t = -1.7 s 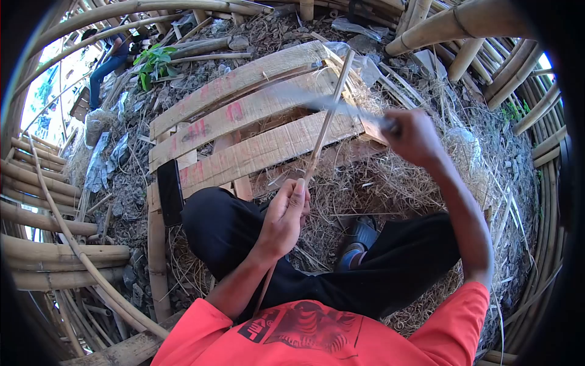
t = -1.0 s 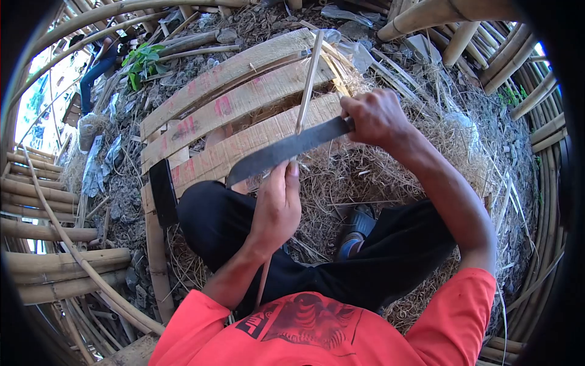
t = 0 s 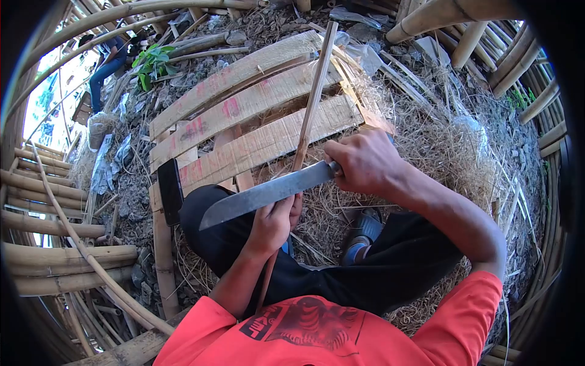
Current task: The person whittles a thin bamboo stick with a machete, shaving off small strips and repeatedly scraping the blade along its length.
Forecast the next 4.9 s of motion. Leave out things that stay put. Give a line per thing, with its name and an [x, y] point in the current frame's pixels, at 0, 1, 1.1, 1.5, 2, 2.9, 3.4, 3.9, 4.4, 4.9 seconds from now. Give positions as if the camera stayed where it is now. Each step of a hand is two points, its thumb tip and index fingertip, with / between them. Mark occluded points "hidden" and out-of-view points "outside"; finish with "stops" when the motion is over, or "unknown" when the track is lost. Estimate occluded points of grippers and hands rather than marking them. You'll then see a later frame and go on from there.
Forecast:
thin bamboo stick: [299, 160] [293, 158] [302, 154] [316, 148] [282, 152] [304, 153] [307, 163] [311, 151] [311, 160] [317, 151]
machete with dark handle: [282, 188] [433, 52] [364, 78] [296, 175] [460, 42] [298, 162] [429, 45] [290, 172] [420, 46] [299, 178]
left hand: [291, 185]/[299, 196] [283, 171]/[298, 187] [290, 168]/[304, 187] [301, 177]/[307, 201] [269, 169]/[279, 195] [292, 176]/[301, 193] [290, 178]/[302, 197] [293, 190]/[302, 204] [296, 187]/[303, 207] [296, 192]/[303, 220]
right hand: [334, 164]/[340, 157] [426, 88]/[425, 95] [405, 109]/[408, 115] [355, 149]/[359, 140] [461, 72]/[464, 84] [355, 141]/[357, 133] [428, 79]/[432, 85] [352, 140]/[357, 137] [425, 81]/[428, 90] [356, 146]/[360, 139]

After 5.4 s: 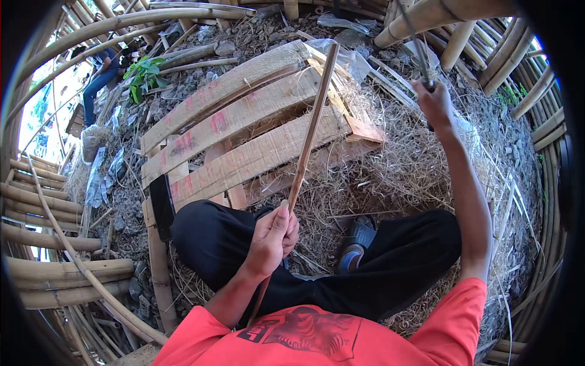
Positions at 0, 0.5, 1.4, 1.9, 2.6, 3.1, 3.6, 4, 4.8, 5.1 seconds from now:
thin bamboo stick: [299, 178] [301, 184] [307, 180] [296, 181] [299, 190] [288, 186] [305, 185] [301, 192] [288, 187] [291, 190]
machete with dark handle: [416, 44] [284, 175] [285, 208] [369, 65] [344, 87] [436, 70] [290, 192] [364, 65] [316, 132] [423, 60]
left hand: [283, 204]/[289, 231] [285, 213]/[291, 238] [292, 212]/[296, 235] [286, 204]/[295, 222] [295, 212]/[297, 219] [283, 214]/[288, 222] [290, 209]/[298, 226] [285, 221]/[292, 235] [278, 210]/[286, 226] [276, 211]/[289, 228]
right hand: [415, 83]/[418, 95] [349, 147]/[352, 144] [340, 169]/[345, 164] [394, 96]/[400, 106] [393, 102]/[394, 99] [445, 95]/[450, 99] [348, 175]/[350, 168] [405, 92]/[406, 97] [374, 124]/[373, 124] [422, 93]/[424, 99]

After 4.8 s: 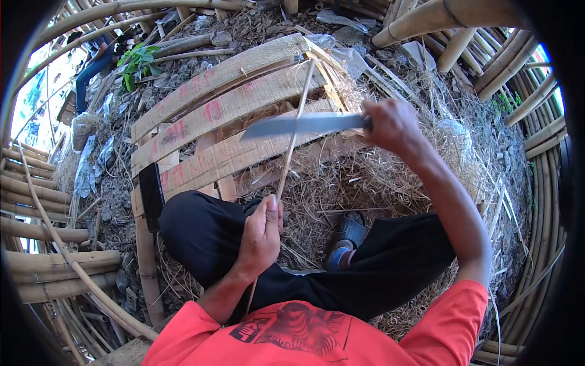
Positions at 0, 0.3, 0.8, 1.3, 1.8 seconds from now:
thin bamboo stick: [283, 178] [287, 181] [301, 175] [294, 186] [295, 180]
machete with dark handle: [313, 124] [423, 61] [286, 189] [375, 50] [318, 108]
left hand: [273, 201]/[280, 217] [271, 202]/[283, 220] [284, 206]/[292, 221] [280, 212]/[284, 227] [282, 202]/[291, 222]
right hand: [371, 120]/[370, 119] [420, 93]/[421, 99] [347, 170]/[351, 162] [411, 90]/[413, 95] [378, 127]/[381, 129]

